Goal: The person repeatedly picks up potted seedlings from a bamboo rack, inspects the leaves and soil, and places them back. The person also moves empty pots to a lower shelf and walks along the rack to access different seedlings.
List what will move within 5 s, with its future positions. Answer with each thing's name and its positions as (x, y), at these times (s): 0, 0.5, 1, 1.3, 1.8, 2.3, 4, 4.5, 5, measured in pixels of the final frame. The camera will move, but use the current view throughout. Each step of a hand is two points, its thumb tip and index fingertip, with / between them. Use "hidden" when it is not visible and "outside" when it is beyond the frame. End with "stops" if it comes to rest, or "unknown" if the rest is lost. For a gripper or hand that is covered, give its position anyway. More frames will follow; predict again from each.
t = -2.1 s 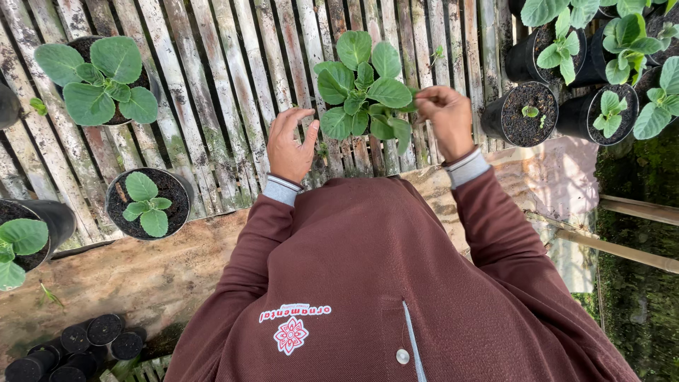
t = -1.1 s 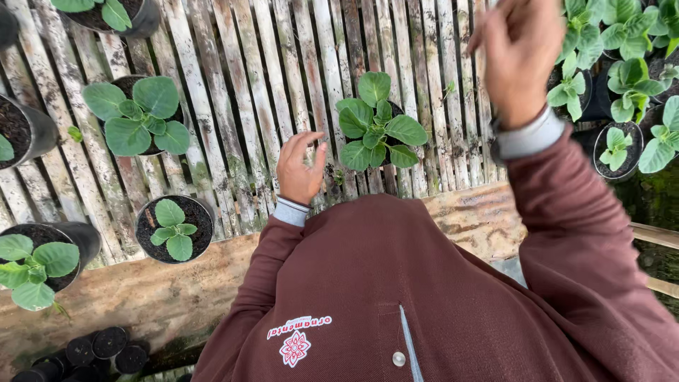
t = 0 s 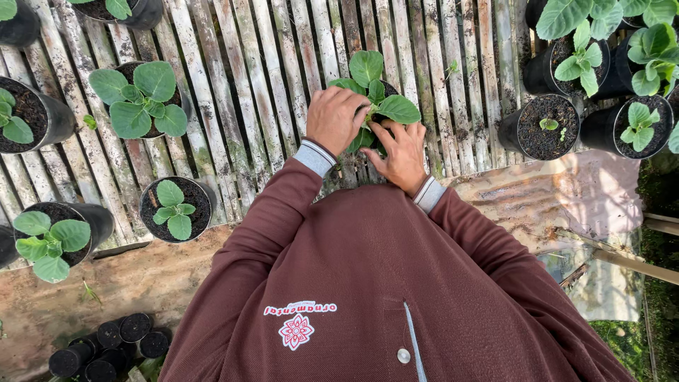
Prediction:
left hand: (365, 109)/(363, 104) (366, 110)/(362, 104) (338, 134)/(327, 128) (340, 135)/(331, 127) (341, 134)/(334, 128) (341, 133)/(335, 127) (347, 155)/(330, 122) (375, 146)/(344, 94) (367, 178)/(368, 120)
right hand: (361, 152)/(372, 120) (360, 151)/(375, 114) (362, 154)/(375, 113) (362, 153)/(373, 112) (359, 152)/(372, 113) (358, 154)/(373, 121) outside (385, 148)/(404, 101) (387, 175)/(392, 116)

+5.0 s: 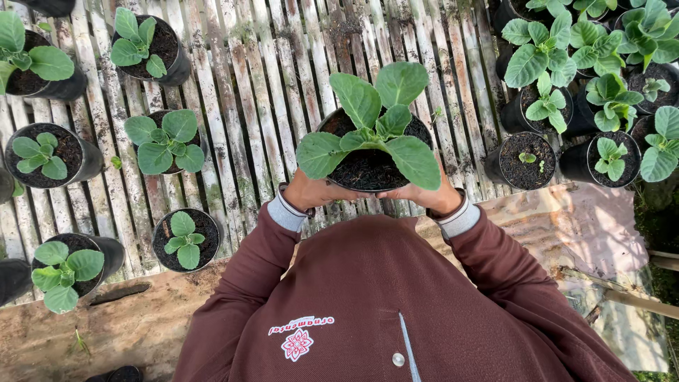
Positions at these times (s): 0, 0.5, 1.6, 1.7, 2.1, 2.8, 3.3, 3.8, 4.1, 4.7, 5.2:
left hand: (364, 201)/(363, 151) (374, 203)/(355, 141) (369, 180)/(341, 136) (370, 183)/(337, 134) (351, 186)/(343, 137) (359, 194)/(347, 153) (348, 184)/(344, 154) (354, 161)/(349, 144) (347, 179)/(347, 154) (359, 168)/(360, 140) (345, 158)/(337, 132)
right hand: (382, 200)/(384, 148) (383, 202)/(389, 137) (385, 179)/(388, 146) (388, 174)/(392, 139) (404, 178)/(404, 152) (390, 187)/(392, 154) (409, 159)/(394, 134) (389, 145)/(380, 137) (404, 153)/(384, 139) (401, 153)/(379, 136) (380, 155)/(360, 129)

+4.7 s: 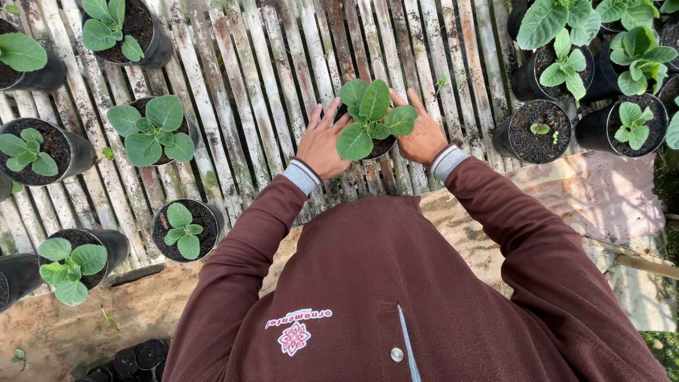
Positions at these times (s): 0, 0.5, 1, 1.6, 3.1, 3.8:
leafy seedling in black pot: (369, 127) (366, 129) (367, 131) (362, 129) (229, 3) (231, 3)
left hand: (356, 150)/(357, 119) (342, 140)/(332, 111) (348, 134)/(351, 119) (337, 152)/(327, 130) (226, 32)/(239, 37) (227, 29)/(242, 34)
right hand: (402, 131)/(378, 113) (379, 135)/(356, 108) (380, 140)/(361, 116) (399, 164)/(382, 148) (411, 170)/(406, 154) (411, 172)/(407, 155)

